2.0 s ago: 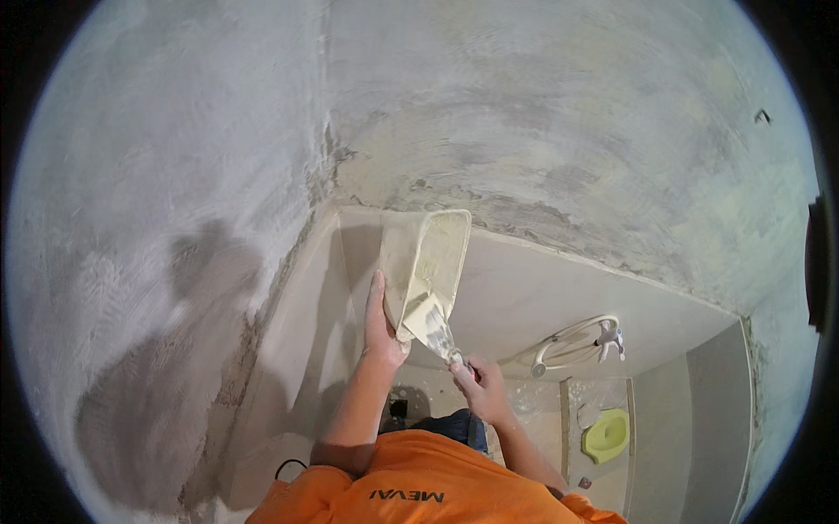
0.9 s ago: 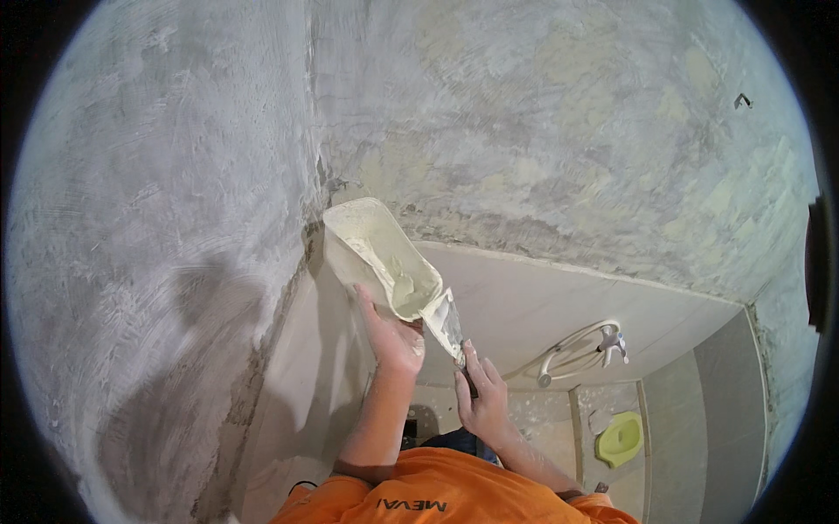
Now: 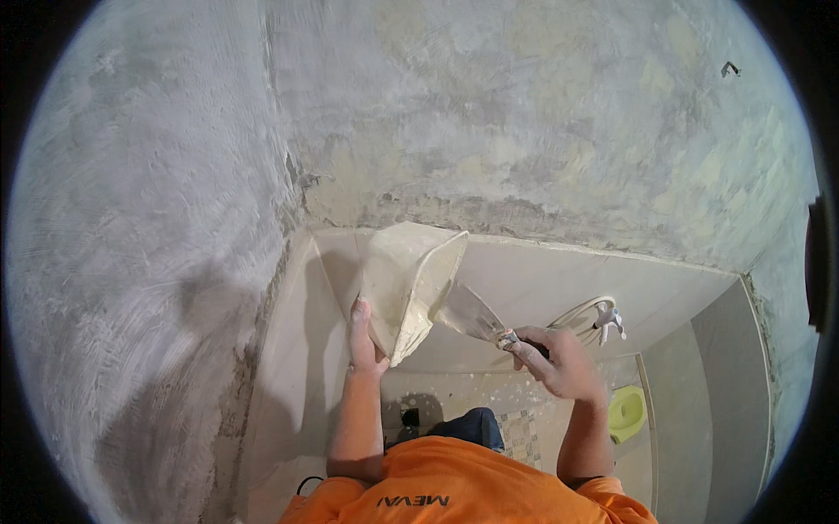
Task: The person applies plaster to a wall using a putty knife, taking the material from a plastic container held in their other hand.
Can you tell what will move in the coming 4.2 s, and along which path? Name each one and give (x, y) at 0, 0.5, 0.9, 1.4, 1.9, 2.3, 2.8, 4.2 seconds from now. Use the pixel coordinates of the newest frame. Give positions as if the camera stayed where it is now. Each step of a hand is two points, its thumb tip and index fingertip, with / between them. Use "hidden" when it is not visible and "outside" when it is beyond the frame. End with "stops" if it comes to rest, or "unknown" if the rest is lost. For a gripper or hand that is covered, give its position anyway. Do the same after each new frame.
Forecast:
cream plastic container: (408, 282) (414, 301) (416, 301) (422, 298) (420, 276) (396, 255) (388, 271) (472, 73)
putty knife: (490, 327) (462, 344) (455, 360) (441, 370) (460, 330) (495, 319) (468, 320) (633, 16)
left hand: (355, 299)/(375, 283) (365, 308)/(385, 293) (365, 301)/(392, 290) (370, 301)/(388, 292) (375, 298)/(408, 279) (358, 283)/(397, 261) (355, 295)/(395, 271) (408, 63)/(472, 75)
right hand: (516, 347)/(513, 348) (498, 349)/(501, 350) (479, 351)/(501, 364) (466, 364)/(475, 379) (492, 344)/(479, 356) (510, 341)/(501, 345) (478, 344)/(467, 345) (657, 60)/(642, 64)

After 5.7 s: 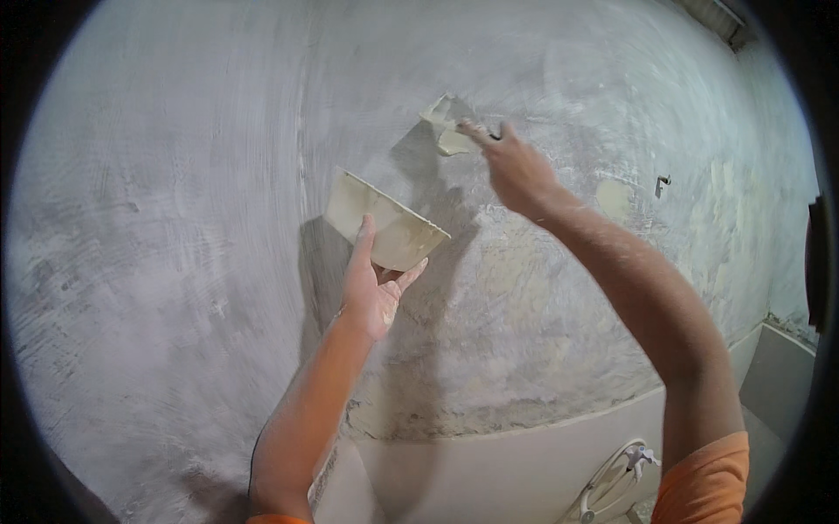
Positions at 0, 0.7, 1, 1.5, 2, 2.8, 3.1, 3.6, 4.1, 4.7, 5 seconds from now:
cream plastic container: (384, 223) (378, 204) (380, 207) (392, 213) (385, 220) (392, 224) (387, 219) (392, 223) (392, 223) (409, 233) (431, 234)
putty knife: (458, 121) (490, 217) (472, 142) (498, 230) (458, 144) (490, 149) (502, 239) (480, 124) (491, 223) (570, 179) (591, 274)
left hand: (366, 220)/(391, 227) (361, 194)/(385, 203) (353, 197)/(379, 208) (373, 200)/(397, 212) (367, 213)/(390, 225) (379, 215)/(398, 230) (370, 210)/(392, 223) (374, 215)/(396, 232) (371, 217)/(398, 229) (387, 224)/(414, 241) (409, 226)/(435, 243)
right hand: (496, 161)/(471, 121) (501, 267)/(500, 224) (480, 183)/(481, 147) (510, 283)/(510, 235) (478, 178)/(474, 168) (510, 198)/(502, 155) (511, 288)/(509, 248) (495, 158)/(485, 126) (510, 277)/(504, 233) (580, 224)/(578, 184) (599, 321)/(599, 273)

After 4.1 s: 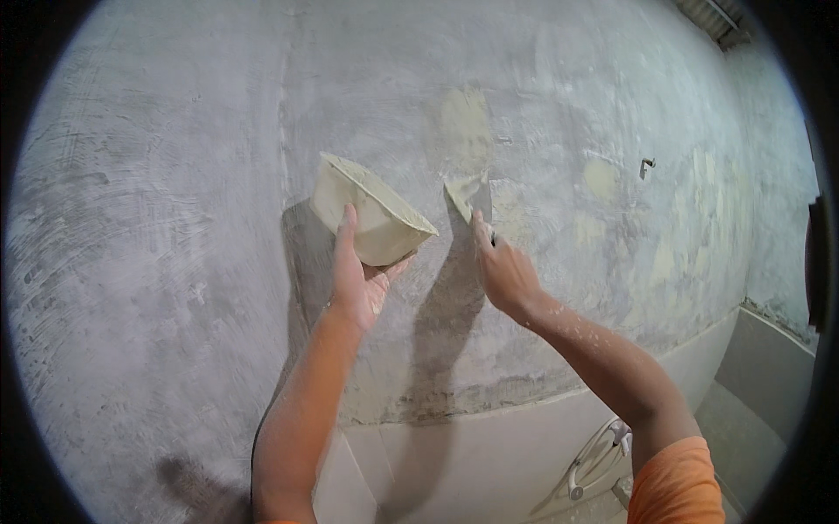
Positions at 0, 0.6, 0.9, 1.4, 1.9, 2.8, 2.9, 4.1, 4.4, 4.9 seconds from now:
cream plastic container: (371, 211) (389, 221) (413, 222) (444, 233) (415, 263) (455, 257) (458, 256) (441, 244) (441, 246) (426, 252)
putty knife: (472, 204) (553, 159) (571, 254) (559, 160) (575, 254) (566, 287) (572, 294) (565, 158) (579, 197) (569, 213)
left hand: (349, 207)/(376, 215) (367, 214)/(393, 227) (391, 217)/(416, 228) (420, 228)/(443, 242) (382, 256)/(410, 265) (425, 254)/(455, 255) (425, 253)/(455, 255) (410, 236)/(439, 248) (404, 239)/(439, 247) (390, 246)/(420, 258)
right hand: (492, 260)/(486, 214) (562, 205)/(561, 165) (580, 300)/(580, 254) (590, 208)/(570, 163) (589, 298)/(582, 256) (568, 319)/(582, 289) (571, 326)/(583, 295) (574, 185)/(571, 163) (585, 221)/(584, 200) (576, 239)/(576, 216)

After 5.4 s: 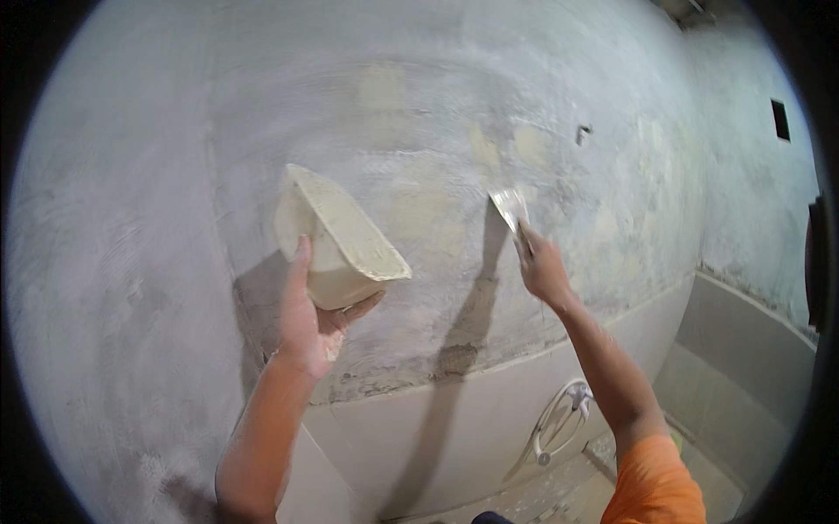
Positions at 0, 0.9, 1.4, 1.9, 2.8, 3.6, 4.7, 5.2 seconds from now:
cream plastic container: (336, 238) (383, 251) (388, 244) (374, 254) (344, 281) (398, 277) (393, 259) (395, 263)
putty knife: (515, 217) (501, 244) (487, 123) (498, 269) (492, 234) (525, 262) (502, 234) (480, 201)
left hand: (304, 238)/(338, 246) (354, 247)/(383, 254) (362, 240)/(394, 247) (341, 256)/(376, 256) (301, 291)/(344, 286) (352, 283)/(394, 276) (353, 264)/(391, 261) (355, 268)/(393, 260)
right hand: (523, 238)/(525, 219) (499, 273)/(511, 244) (495, 150)/(497, 129) (511, 294)/(512, 269) (513, 276)/(504, 238) (547, 296)/(539, 254) (512, 266)/(508, 235) (490, 246)/(490, 209)

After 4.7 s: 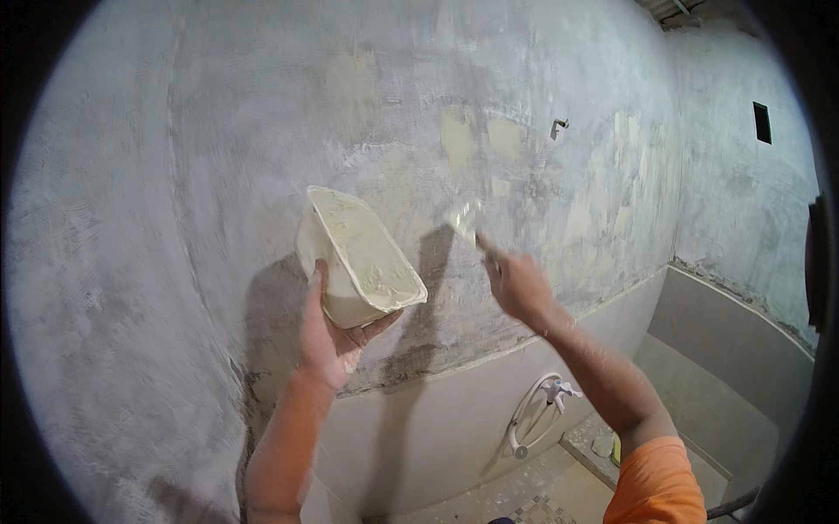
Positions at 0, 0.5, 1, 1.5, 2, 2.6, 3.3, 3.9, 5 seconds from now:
cream plastic container: (358, 258) (359, 262) (346, 256) (356, 268) (322, 290) (347, 300) (364, 286) (351, 321) (318, 388)
putty knife: (472, 229) (450, 195) (478, 194) (461, 191) (474, 189) (462, 287) (461, 139) (483, 246) (396, 172)
left hand: (315, 265)/(356, 259) (318, 268)/(358, 259) (298, 267)/(345, 255) (302, 282)/(349, 264) (272, 309)/(320, 284) (298, 320)/(340, 297) (310, 305)/(355, 284) (309, 339)/(344, 322) (282, 410)/(301, 390)
right hand: (483, 262)/(478, 230) (460, 241)/(459, 203) (495, 219)/(489, 201) (472, 227)/(471, 195) (495, 216)/(487, 192) (464, 320)/(470, 285) (461, 187)/(464, 143) (489, 276)/(491, 243) (414, 214)/(404, 183)

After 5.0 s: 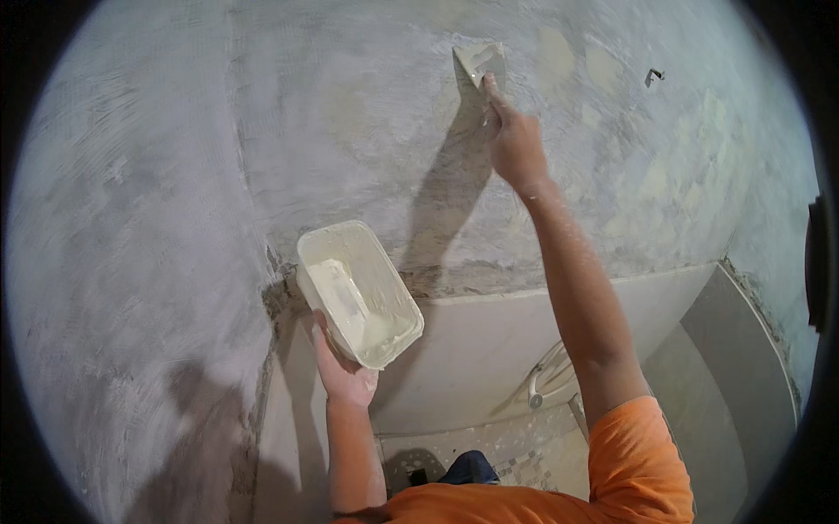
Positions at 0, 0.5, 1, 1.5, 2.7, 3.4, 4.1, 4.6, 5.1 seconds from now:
cream plastic container: (358, 293) (361, 310) (349, 330) (356, 348) (360, 351) (396, 344) (364, 367) (344, 381) (340, 383)
putty knife: (482, 73) (472, 207) (445, 240) (408, 113) (428, 377) (455, 377) (454, 392) (403, 410) (360, 392)
left hand: (314, 315)/(339, 293) (322, 330)/(346, 308) (312, 351)/(335, 332) (322, 366)/(341, 350) (322, 370)/(350, 354) (356, 358)/(380, 346) (322, 385)/(344, 368) (301, 402)/(318, 374) (314, 389)/(330, 363)
right hand: (496, 121)/(490, 86) (473, 241)/(480, 208) (443, 273)/(448, 243) (414, 161)/(419, 129) (437, 403)/(428, 380) (461, 405)/(458, 378) (460, 421)/(458, 413) (431, 433)/(424, 405) (394, 420)/(370, 386)

